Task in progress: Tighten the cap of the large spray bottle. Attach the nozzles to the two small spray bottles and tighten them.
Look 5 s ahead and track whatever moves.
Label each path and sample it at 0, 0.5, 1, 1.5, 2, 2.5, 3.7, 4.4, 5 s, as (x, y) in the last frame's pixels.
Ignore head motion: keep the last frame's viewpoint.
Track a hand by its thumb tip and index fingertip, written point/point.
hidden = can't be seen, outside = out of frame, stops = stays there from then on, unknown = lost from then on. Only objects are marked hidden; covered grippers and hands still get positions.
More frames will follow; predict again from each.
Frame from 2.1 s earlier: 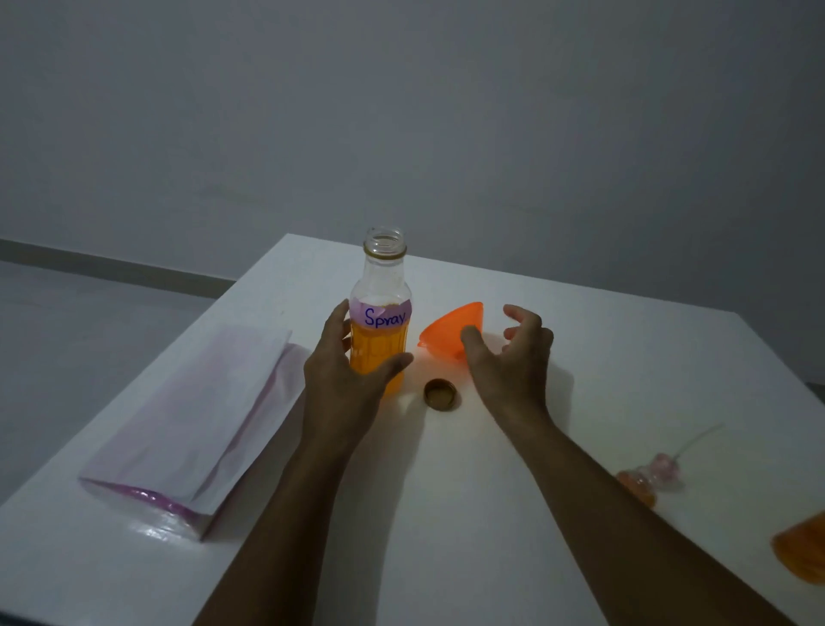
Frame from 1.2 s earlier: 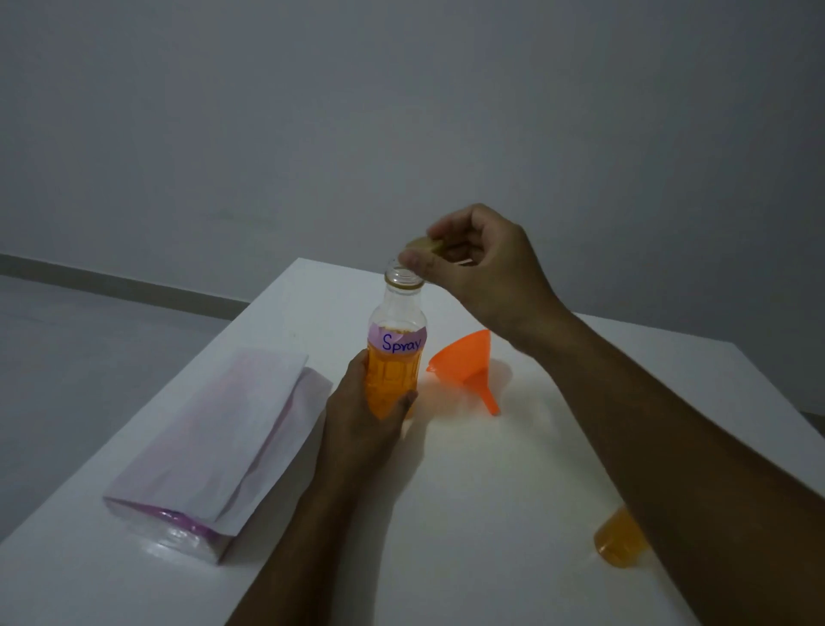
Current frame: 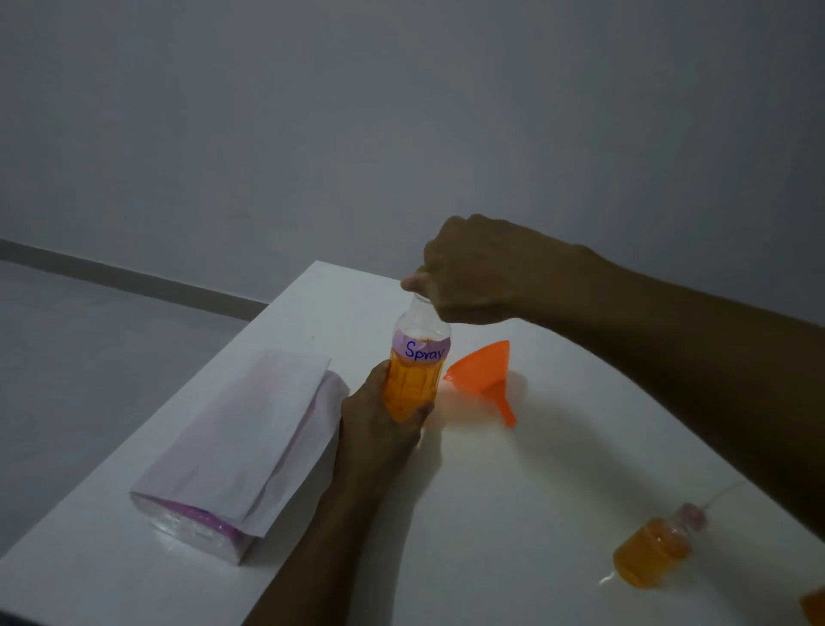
gold bottle cap: (423, 274) (423, 274) (440, 280) stops
short small spray bottle: (651, 551) (651, 551) (651, 551) (651, 551) (660, 547) (606, 496) (630, 538) (641, 538) (632, 530)
pink spray nozzle: (692, 518) (692, 518) (692, 518) (692, 518) (700, 519) (798, 545) (705, 535) (710, 539) (692, 541)
left hand: (429, 394)/(408, 365) (426, 396)/(409, 369) (445, 418)/(389, 351) (569, 557)/(568, 490) (697, 576)/(659, 515) (638, 521)/(612, 468) (672, 568)/(648, 510) (682, 573)/(660, 513) (663, 561)/(652, 504)
right hand: (410, 279)/(419, 274) (401, 276)/(453, 285) (464, 294)/(509, 332) outside (690, 505)/(706, 504) (786, 558)/(765, 508) (704, 510)/(694, 515) (713, 527)/(706, 540) (680, 506)/(681, 561)

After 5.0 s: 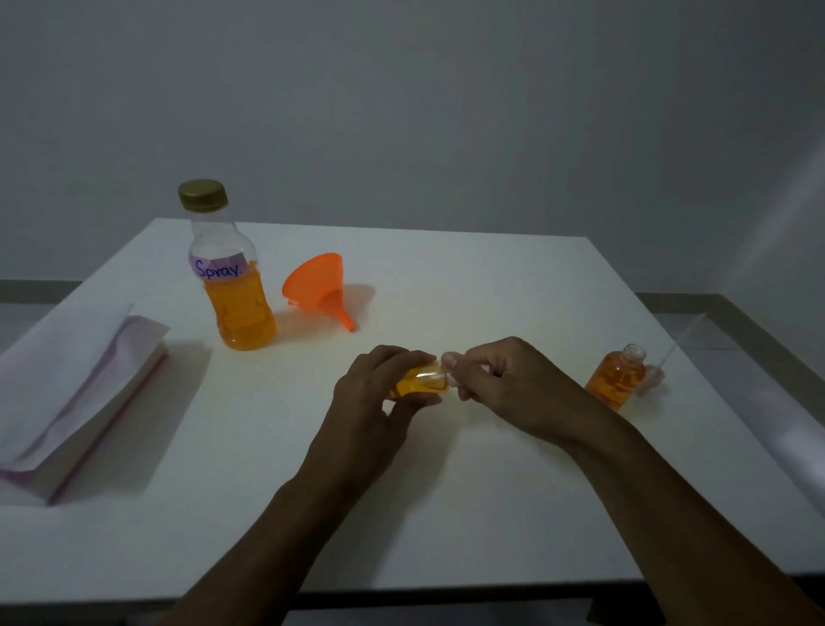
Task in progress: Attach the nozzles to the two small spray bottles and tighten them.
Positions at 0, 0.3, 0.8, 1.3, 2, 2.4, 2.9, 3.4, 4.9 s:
short small spray bottle: (418, 381) (423, 374) (362, 373) (342, 382) stops
pink spray nozzle: (456, 374) (464, 357) (361, 342) (336, 348) stops
taller small spray bottle: (616, 378) (616, 378) (616, 378) (616, 378) (627, 385) (581, 369) (479, 375) (471, 378) (470, 391)
whitish spray nozzle: (651, 377) (651, 377) (651, 377) (651, 377) (652, 375) (665, 358) (625, 353) (628, 332) (530, 367)
clear nozzle cover: hidden hidden (361, 329) (334, 334) stops
left hand: (436, 396)/(430, 355) (444, 397)/(431, 347) (392, 378)/(366, 358) (420, 400)/(337, 303) (640, 410)/(606, 361) (580, 383)/(558, 350) (490, 394)/(472, 349) (486, 396)/(463, 347) (492, 408)/(480, 356)
right hand: (444, 349)/(452, 393) (448, 331)/(452, 377) (494, 397)/(512, 406) (580, 458)/(570, 442) (637, 374)/(660, 362) (657, 357)/(660, 348) (615, 359)/(611, 328) (616, 339)/(612, 309) (509, 378)/(515, 345)

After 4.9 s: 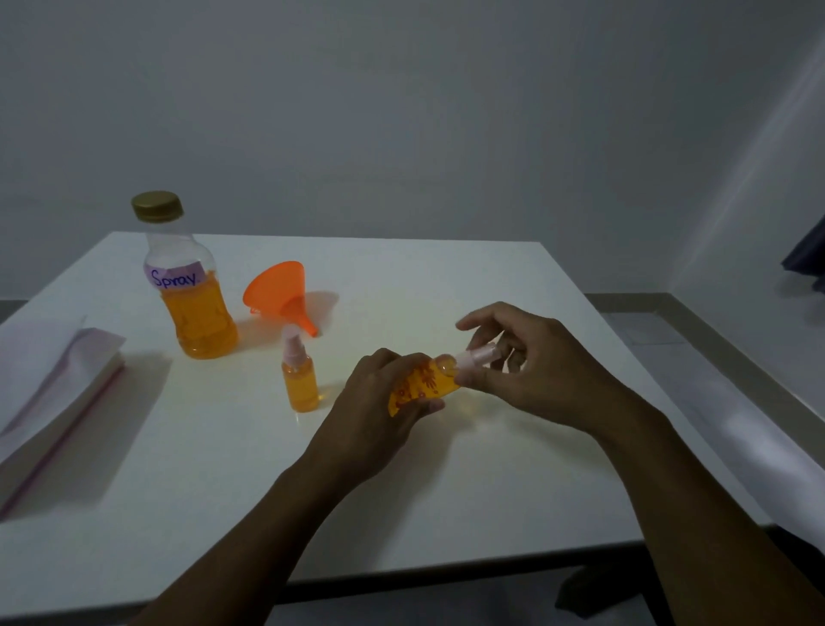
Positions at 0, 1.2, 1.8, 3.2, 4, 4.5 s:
taller small spray bottle: (420, 383) (428, 378) (458, 385) (436, 402) (404, 370) (408, 371)
whitish spray nozzle: (476, 359) (475, 349) (483, 339) (441, 330) (412, 328) (415, 328)
clear nozzle cover: hidden (488, 339) (555, 319) (528, 347) stops
left hand: (443, 399)/(432, 352) (447, 396)/(433, 350) (472, 403)/(457, 355) (475, 376)/(438, 299) (455, 367)/(386, 304) (447, 357)/(417, 320)
right hand: (456, 370)/(463, 340) (475, 357)/(478, 336) (547, 312)/(536, 307) (513, 349)/(512, 338) stops

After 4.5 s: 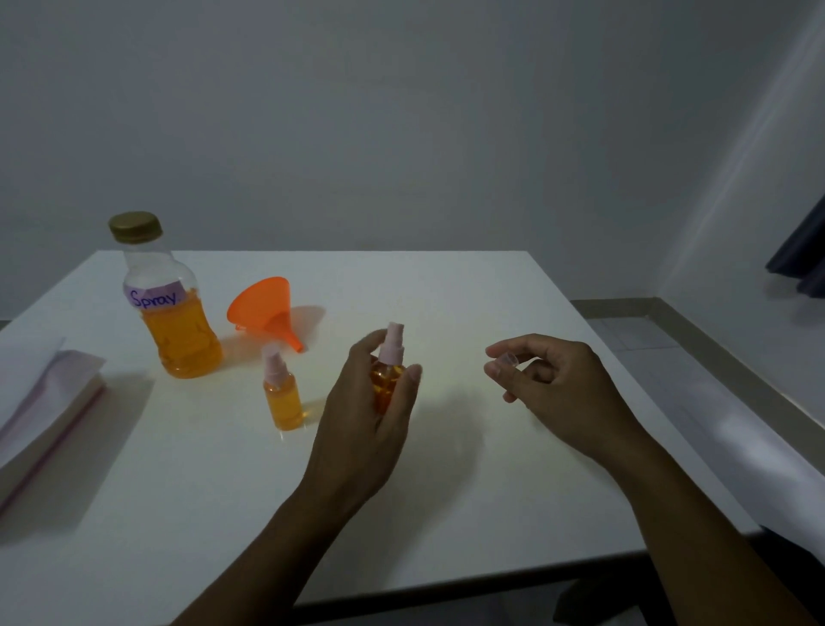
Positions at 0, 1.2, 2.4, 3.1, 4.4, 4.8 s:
short small spray bottle: (284, 403) (284, 403) (284, 403) hidden (277, 405) (338, 403)
pink spray nozzle: (275, 367) (275, 367) (275, 367) hidden (294, 361) (355, 380)
taller small spray bottle: (385, 387) (384, 397) (372, 409) (253, 388) (142, 389) (142, 389)
whitish spray nozzle: (392, 345) (393, 353) (406, 378) (269, 319) (115, 343) (115, 343)
clear nozzle cover: (507, 361) (511, 359) (436, 358) (278, 294) (108, 330) (108, 330)
clear nozzle cover: (271, 352) (271, 352) (271, 352) hidden (295, 347) (361, 367)
left hand: (426, 372)/(397, 335) (416, 381)/(396, 320) (402, 425)/(394, 382) (283, 368)/(263, 323) (299, 423)/(281, 355) (361, 414)/(361, 371)
right hand: (492, 364)/(492, 354) (496, 361)/(496, 351) (432, 374)/(424, 345) (383, 346)/(368, 318) (290, 358)/(299, 355) (358, 359)/(364, 358)

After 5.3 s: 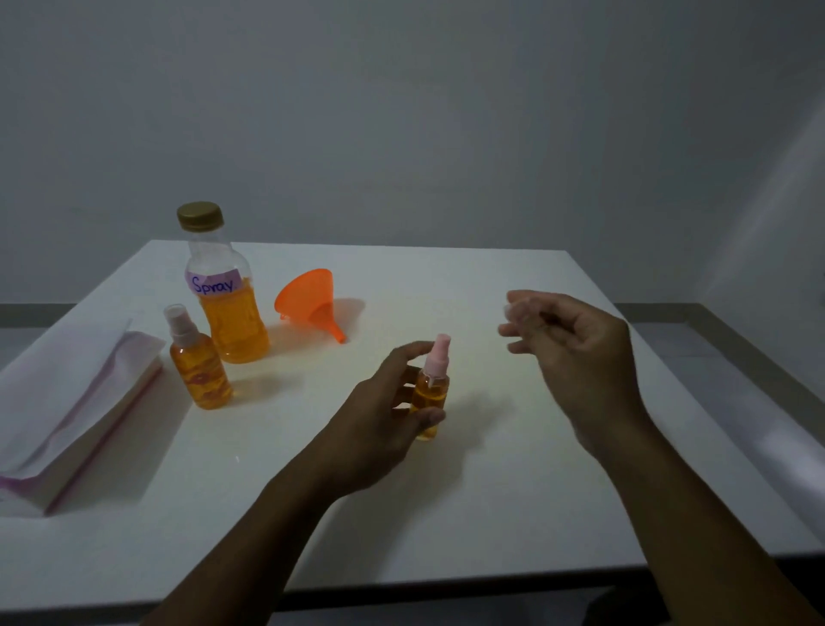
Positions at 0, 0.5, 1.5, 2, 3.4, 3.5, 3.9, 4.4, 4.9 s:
short small spray bottle: (429, 403) (451, 410) (424, 397) (409, 392) (428, 394) (424, 395) (391, 401) (196, 421) (196, 419)
pink spray nozzle: (438, 356) (450, 354) (435, 355) (420, 356) (458, 366) (455, 367) (422, 372) (178, 382) (175, 382)
clear nozzle cover: (516, 312) (545, 336) (533, 332) (535, 331) (473, 354) (468, 355) (437, 360) (174, 368) (168, 369)
left hand: (441, 412)/(439, 349) (466, 409)/(444, 324) (451, 405)/(438, 330) (441, 368)/(434, 330) (461, 399)/(455, 363) (459, 403)/(452, 365) (420, 405)/(410, 371) (205, 400)/(184, 380) (61, 395)/(54, 373)
right hand: (520, 307)/(514, 297) (538, 331)/(537, 325) (527, 330)/(526, 326) (529, 328)/(528, 322) (477, 361)/(472, 336) (473, 362)/(467, 336) (441, 364)/(438, 330) (373, 458)/(357, 446) (339, 520)/(319, 468)

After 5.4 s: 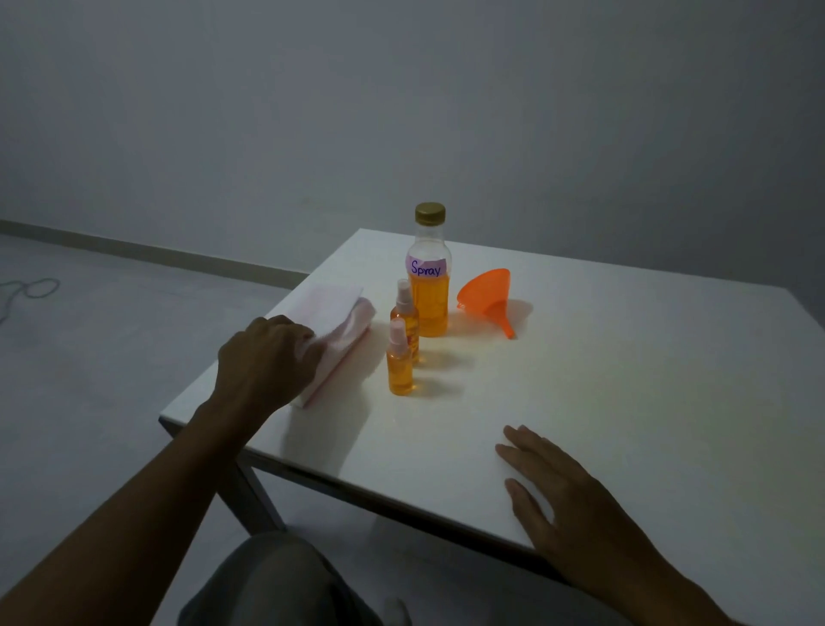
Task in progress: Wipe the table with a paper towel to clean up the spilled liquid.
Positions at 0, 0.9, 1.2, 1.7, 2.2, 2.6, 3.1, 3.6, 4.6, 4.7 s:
white paper towel: (316, 314) (495, 503) (603, 494) (564, 433) (529, 486) (565, 373) (579, 357) (627, 354) hidden hidden
left hand: (329, 341)/(305, 358) (502, 445)/(542, 465) (585, 432)/(600, 433) (541, 370)/(537, 344) (482, 344)/(493, 321) (488, 377)/(490, 366) (506, 387)/(496, 389) (504, 385)/(496, 387) (504, 392)/(494, 359) (503, 391)/(493, 358)
right hand: (513, 489)/(493, 439) (552, 503)/(537, 433) (643, 490)/(633, 479) (574, 446)/(588, 413) (497, 425)/(498, 377) (561, 387)/(564, 360) (592, 387)/(584, 349) (655, 389)/(647, 340) (671, 470)/(619, 396) (773, 454)/(738, 385)

